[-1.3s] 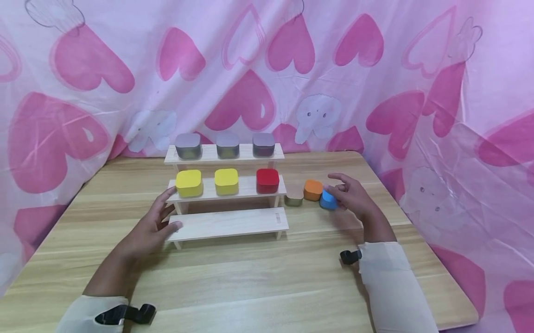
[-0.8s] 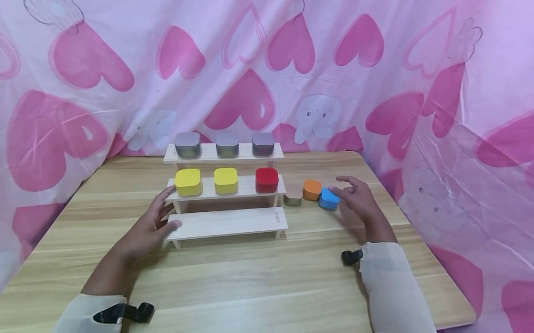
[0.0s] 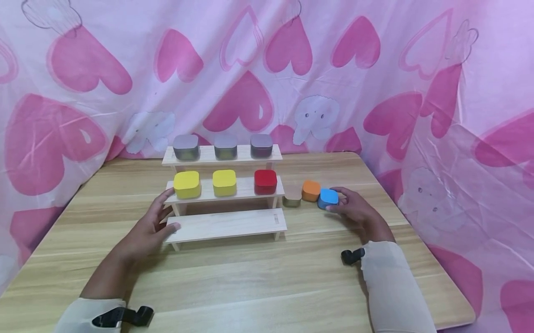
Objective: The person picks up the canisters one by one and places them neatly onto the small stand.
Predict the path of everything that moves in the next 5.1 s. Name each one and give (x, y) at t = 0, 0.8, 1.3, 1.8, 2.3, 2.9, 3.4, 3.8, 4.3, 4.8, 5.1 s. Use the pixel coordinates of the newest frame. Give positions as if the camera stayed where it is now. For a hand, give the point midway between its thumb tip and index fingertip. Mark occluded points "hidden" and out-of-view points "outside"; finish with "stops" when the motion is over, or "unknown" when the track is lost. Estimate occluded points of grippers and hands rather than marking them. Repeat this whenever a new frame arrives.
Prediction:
blue square canister: (328, 199) (329, 199) (333, 194) (338, 181) (335, 174) (324, 172) (305, 171) (275, 182) (238, 202) (210, 213) (199, 217)
right hand: (329, 199) (331, 200) (335, 194) (340, 180) (336, 173) (325, 170) (306, 170) (276, 183) (237, 203) (207, 216) (197, 222)

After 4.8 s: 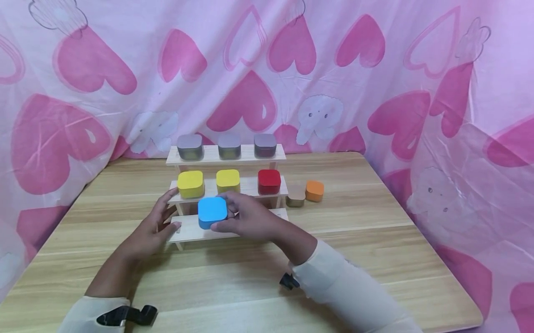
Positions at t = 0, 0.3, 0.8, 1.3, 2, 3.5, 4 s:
blue square canister: (213, 213) (202, 217) (193, 222) stops
right hand: (210, 216) (200, 221) (192, 226) (191, 227) (190, 227) (240, 241) (271, 205)

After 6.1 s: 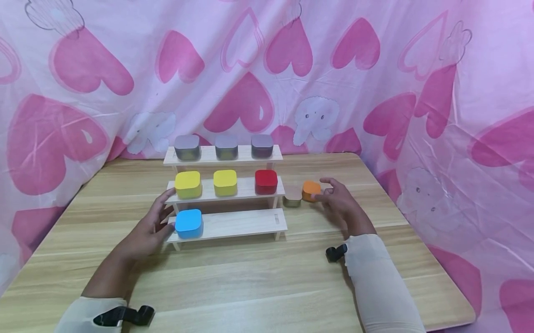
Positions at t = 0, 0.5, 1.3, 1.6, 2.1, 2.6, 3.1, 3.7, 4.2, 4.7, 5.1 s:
orange square canister: (311, 191) (311, 191) (312, 191) (314, 190) (321, 177) (320, 169) (312, 163) (288, 164) (254, 179) (232, 202) (228, 212)
right hand: (319, 188) (314, 192) (314, 190) (316, 189) (322, 176) (320, 168) (313, 161) (290, 162) (254, 180) (231, 203) (226, 214)

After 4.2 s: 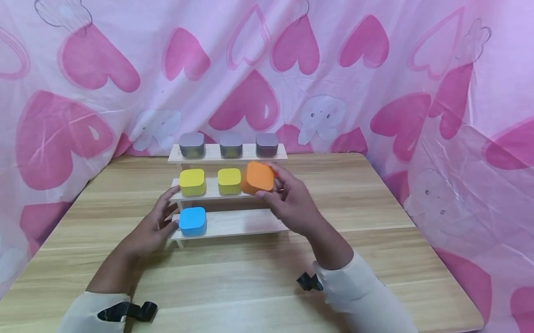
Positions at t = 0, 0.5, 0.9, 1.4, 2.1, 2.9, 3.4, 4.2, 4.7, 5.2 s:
orange square canister: (258, 179) (235, 201) (231, 211) (229, 216) stops
right hand: (258, 179) (234, 202) (229, 213) (229, 218) (229, 219) (230, 219) (231, 221) (240, 222) (263, 201) (295, 172)

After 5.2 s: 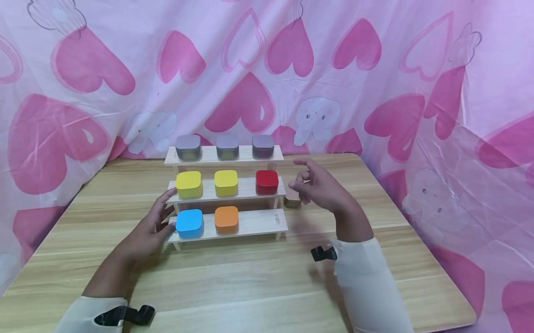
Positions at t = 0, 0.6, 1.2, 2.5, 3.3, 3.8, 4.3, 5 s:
gold square canister: (292, 198) (292, 198) (292, 198) (293, 196) (297, 186) (302, 174) (301, 162) (281, 180)
right hand: (292, 173) (300, 181) (299, 192) (296, 200) (297, 188) (302, 177) (301, 164) (282, 186)

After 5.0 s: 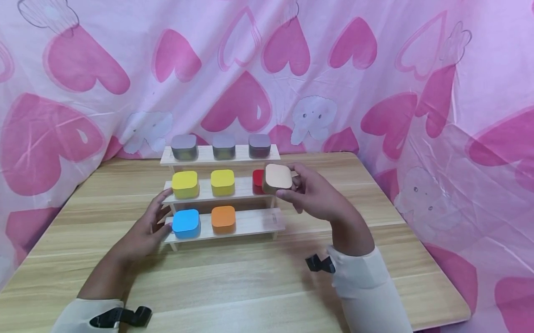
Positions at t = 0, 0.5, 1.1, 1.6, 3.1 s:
gold square canister: (277, 179) (268, 197) (265, 211) (263, 215) (264, 216)
right hand: (278, 185) (268, 205) (266, 219) stops

